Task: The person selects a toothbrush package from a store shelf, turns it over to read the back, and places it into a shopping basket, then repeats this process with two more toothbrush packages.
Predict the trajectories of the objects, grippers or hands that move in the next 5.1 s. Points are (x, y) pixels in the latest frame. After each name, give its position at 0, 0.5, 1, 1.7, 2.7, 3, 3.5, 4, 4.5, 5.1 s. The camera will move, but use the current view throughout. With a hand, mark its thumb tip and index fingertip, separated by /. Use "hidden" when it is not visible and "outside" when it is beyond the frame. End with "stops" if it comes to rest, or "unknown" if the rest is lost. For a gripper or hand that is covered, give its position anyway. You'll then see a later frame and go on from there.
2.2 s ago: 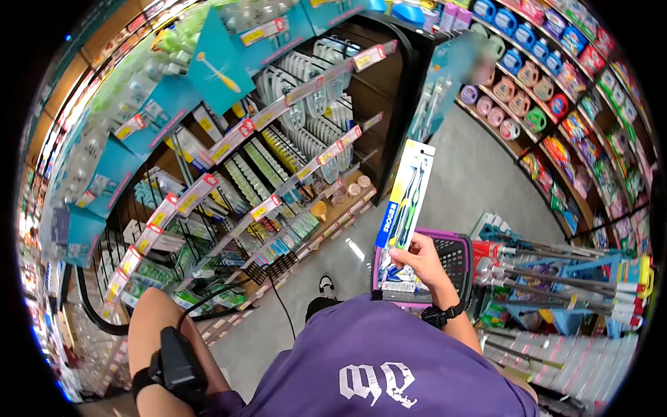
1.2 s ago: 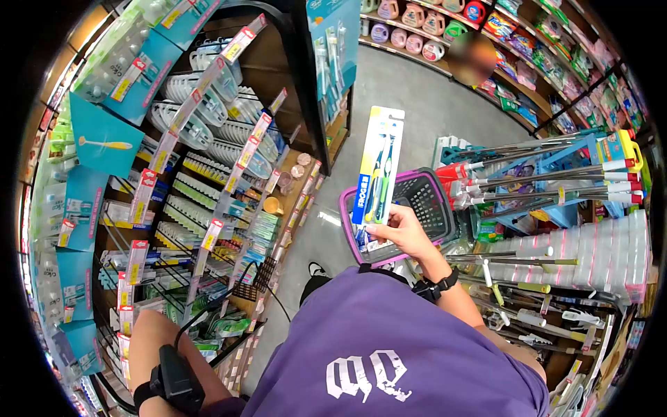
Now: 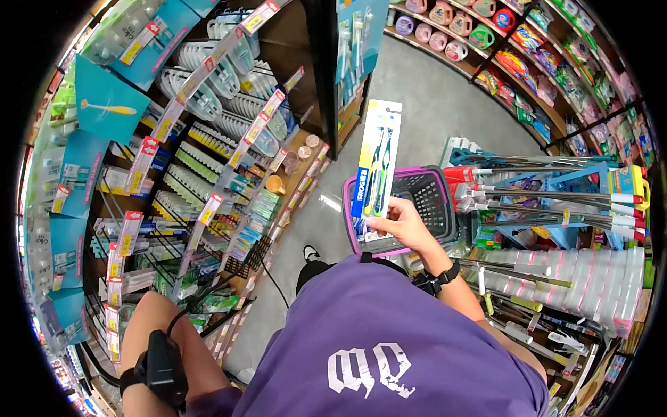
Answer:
yellow and blue toothbrush twin pack: (377, 163) (387, 162) (386, 158) (384, 154) (344, 171) (331, 174) (290, 163) (202, 193) (210, 194) (312, 166)

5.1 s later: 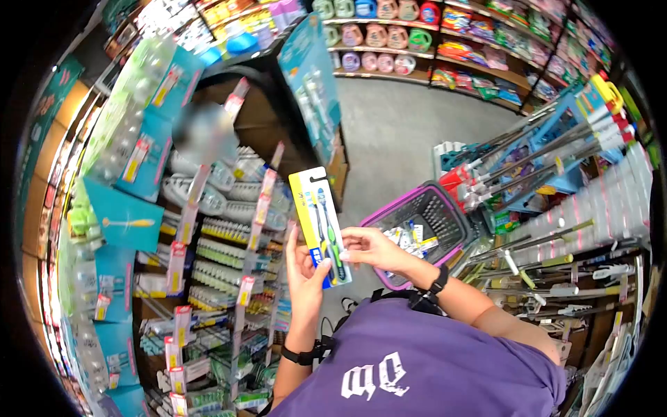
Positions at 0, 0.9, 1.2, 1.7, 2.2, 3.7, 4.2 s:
yellow and blue toothbrush twin pack: (320, 227) (378, 189) (281, 234) (287, 238) (319, 234) hidden hidden
left hand: (331, 261)/(302, 230) (368, 215)/(365, 201) (291, 253)/(282, 243) (293, 261)/(285, 250) (325, 261)/(316, 247) (379, 247)/(383, 245) (312, 265)/(320, 261)
right hand: (343, 257)/(332, 240) (394, 219)/(387, 200) (367, 236)/(357, 228) (339, 266)/(327, 259) (349, 266)/(345, 261) (430, 275)/(429, 282) (426, 275)/(425, 278)

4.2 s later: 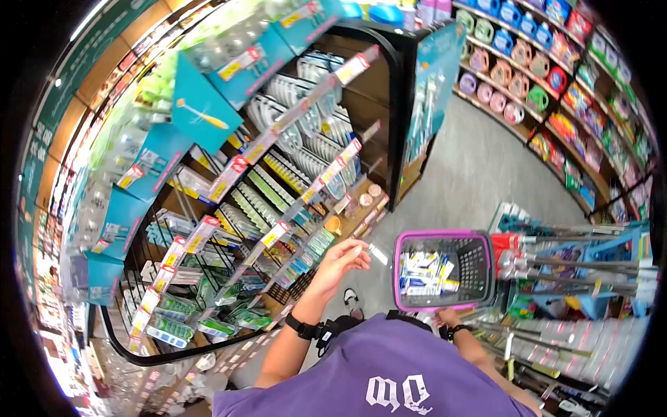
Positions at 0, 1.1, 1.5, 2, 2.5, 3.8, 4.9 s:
left hand: (359, 249)/(367, 249) (275, 230)/(280, 228) (261, 219)/(264, 214) (283, 168)/(271, 158) (289, 121)/(257, 112) (285, 104)/(251, 99) (282, 111)/(262, 102)
right hand: (436, 312)/(433, 315) (385, 277)/(388, 276) (409, 284)/(408, 287) (415, 257)/(415, 261) (402, 208)/(400, 211) stops

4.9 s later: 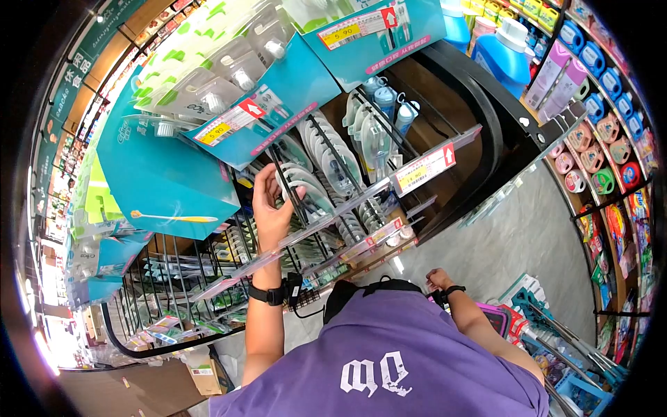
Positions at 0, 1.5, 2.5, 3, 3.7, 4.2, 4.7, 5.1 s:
white oval toothbrush twin pack: (308, 195) (316, 219) (336, 269) (307, 314) (287, 373) outside outside outside
left hand: (303, 190)/(278, 164) (311, 223)/(296, 209) (341, 278)/(333, 261) (293, 345)/(289, 329) (264, 403)/(262, 393) outside outside outside
right hand: (428, 276)/(425, 278) (415, 280)/(415, 284) (410, 302)/(408, 303) (402, 331)/(405, 329) (329, 388)/(332, 377) outside outside outside

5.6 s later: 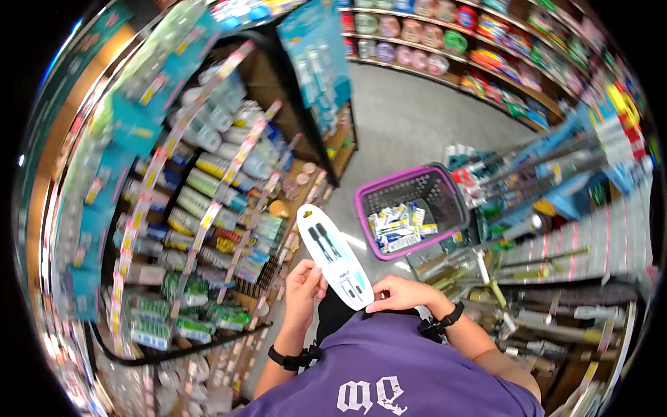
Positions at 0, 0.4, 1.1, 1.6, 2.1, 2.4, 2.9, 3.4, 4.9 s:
white oval toothbrush twin pack: (335, 257) (297, 279) (318, 266) (298, 271) (245, 295) (235, 288) (229, 291) (235, 288) (237, 275)
left hand: (318, 267)/(322, 271) (284, 293)/(290, 296) (321, 295)/(326, 288) (298, 306)/(300, 299) (254, 316)/(259, 307) (242, 313)/(244, 307) (229, 318)/(230, 312) (232, 328)/(225, 323) (253, 330)/(257, 322)
right hand: (370, 312)/(369, 306) (340, 327)/(339, 320) (349, 317)/(347, 314) (322, 321)/(321, 317) (282, 337)/(285, 332) (266, 330)/(271, 326) (238, 327)/(244, 317) (230, 332)/(237, 310) (252, 300)/(248, 303)

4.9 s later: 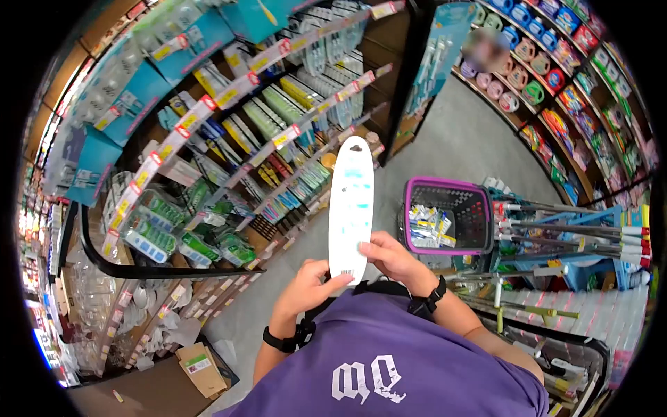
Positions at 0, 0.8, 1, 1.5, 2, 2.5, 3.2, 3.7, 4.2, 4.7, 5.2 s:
white oval toothbrush twin pack: (351, 211) (352, 217) (354, 217) (367, 222) (335, 220) (324, 223) (271, 229) (253, 233) (271, 233) (267, 229) (270, 215)
left hand: (350, 278)/(351, 270) (332, 280)/(336, 279) (332, 278)/(335, 277) (339, 283)/(344, 274) (322, 281)/(324, 274) (308, 265)/(307, 244) (270, 236)/(288, 224) (243, 235)/(271, 223) (257, 233)/(290, 223) (253, 230)/(287, 220) (260, 216)/(291, 207)
right hand: (361, 244)/(343, 246) (355, 259)/(340, 250) (354, 260)/(343, 252) (364, 267)/(351, 253) (334, 266)/(329, 258) (325, 262)/(324, 253) (295, 286)/(287, 262) (298, 299)/(284, 276) (304, 308)/(286, 278) (303, 299)/(290, 273) (304, 282)/(295, 265)

